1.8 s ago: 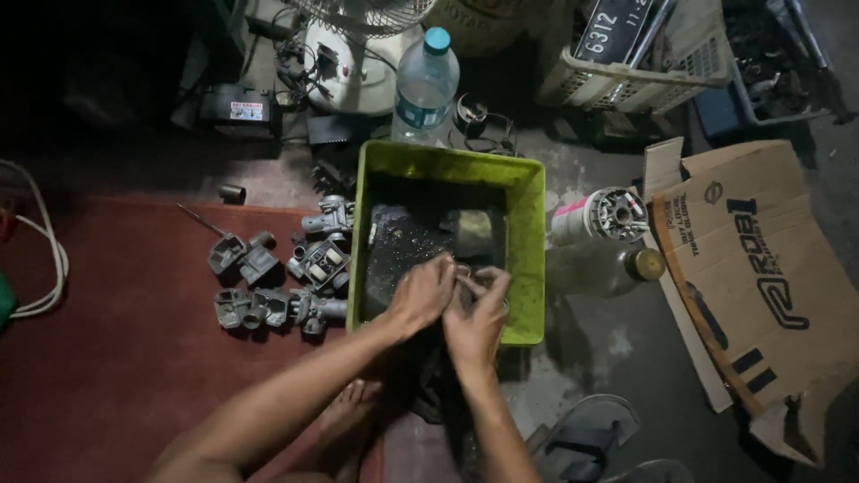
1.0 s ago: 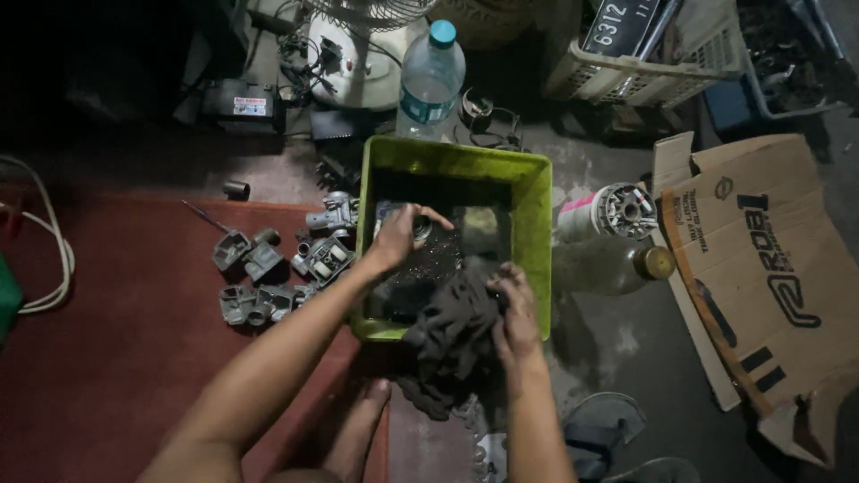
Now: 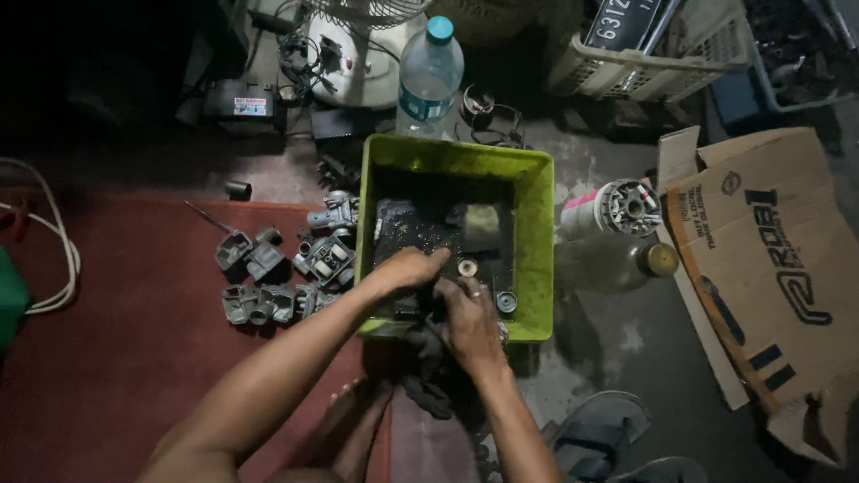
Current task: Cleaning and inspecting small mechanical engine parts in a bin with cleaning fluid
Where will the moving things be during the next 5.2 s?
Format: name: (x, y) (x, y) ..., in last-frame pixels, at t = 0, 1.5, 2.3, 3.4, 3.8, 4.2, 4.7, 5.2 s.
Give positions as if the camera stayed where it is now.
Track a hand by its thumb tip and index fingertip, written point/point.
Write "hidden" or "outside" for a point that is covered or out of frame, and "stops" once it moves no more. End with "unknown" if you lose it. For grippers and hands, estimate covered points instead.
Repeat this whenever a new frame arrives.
dark gray cleaning rag: (427, 346) (438, 353) (438, 354) (447, 352) (452, 353) stops
left hand: (453, 253)/(422, 272) (461, 265)/(465, 278) (458, 273)/(453, 286) (456, 278)/(460, 287) (454, 278)/(472, 239) (450, 277)/(455, 261) (458, 281)/(474, 251) (466, 261)/(490, 238)
right hand: (445, 304)/(438, 290) (457, 285)/(457, 280) (460, 288)/(460, 282) (457, 294)/(458, 289) (455, 295)/(462, 287) (460, 289)/(460, 281) (464, 298)/(463, 287) (468, 288)/(467, 285)

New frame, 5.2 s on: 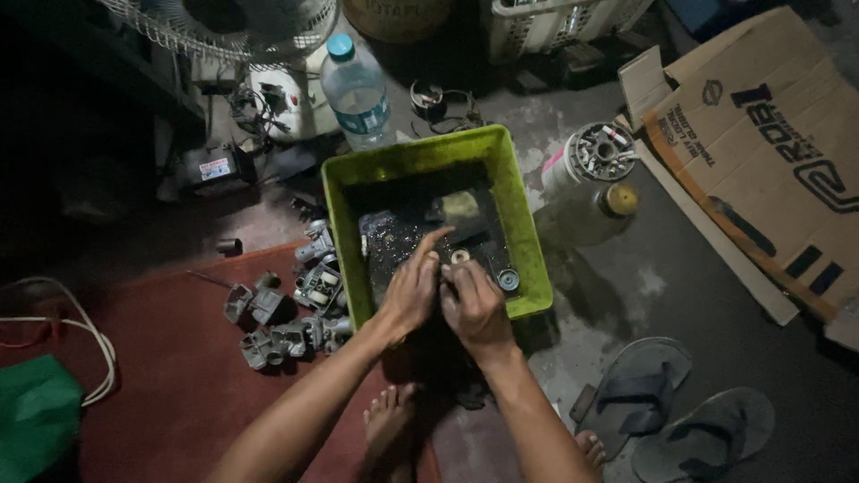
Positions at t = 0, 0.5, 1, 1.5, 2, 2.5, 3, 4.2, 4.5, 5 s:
dark gray cleaning rag: (447, 352) (447, 351) (448, 347) (445, 349) (461, 345) (451, 345) (452, 350) (457, 347) (452, 348) (464, 324)
small round metal cap: hidden hidden hidden hidden (431, 285) (423, 268) hidden hidden hidden (404, 253)
left hand: (432, 255)/(455, 226) (442, 272)/(451, 219) (438, 278)/(456, 238) (434, 242)/(438, 213) (430, 305)/(441, 237) (389, 252)/(435, 221) (435, 265)/(448, 242) (453, 268)/(437, 212) (439, 256)/(444, 218) (396, 232)/(438, 223)
right hand: (448, 280)/(444, 277) (451, 288)/(445, 270) (443, 288)/(445, 281) (448, 288)/(437, 279) (444, 301)/(443, 294) (431, 282)/(440, 273) (444, 290)/(442, 282) (444, 288)/(448, 268) (456, 286)/(448, 271) (480, 264)/(474, 261)

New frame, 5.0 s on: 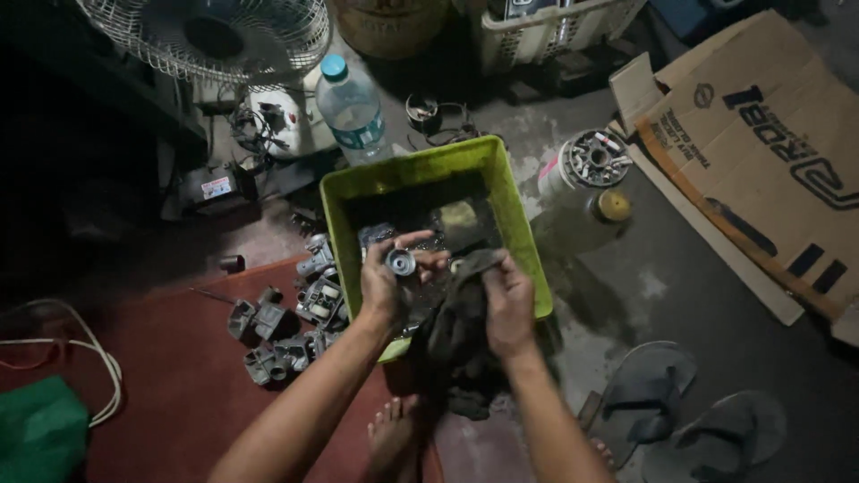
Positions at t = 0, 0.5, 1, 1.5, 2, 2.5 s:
small round metal cap: (400, 262) (447, 257) (417, 274) hidden hidden hidden
left hand: (391, 241)/(433, 230) (446, 261)/(464, 278) (403, 231)/(458, 237) (378, 226)/(431, 230) (393, 225)/(432, 226) (372, 224)/(442, 219)
right hand: (476, 269)/(469, 267) (461, 279)/(461, 255) (422, 295)/(421, 292) (421, 297)/(421, 269) (413, 303)/(399, 295) (399, 304)/(392, 280)

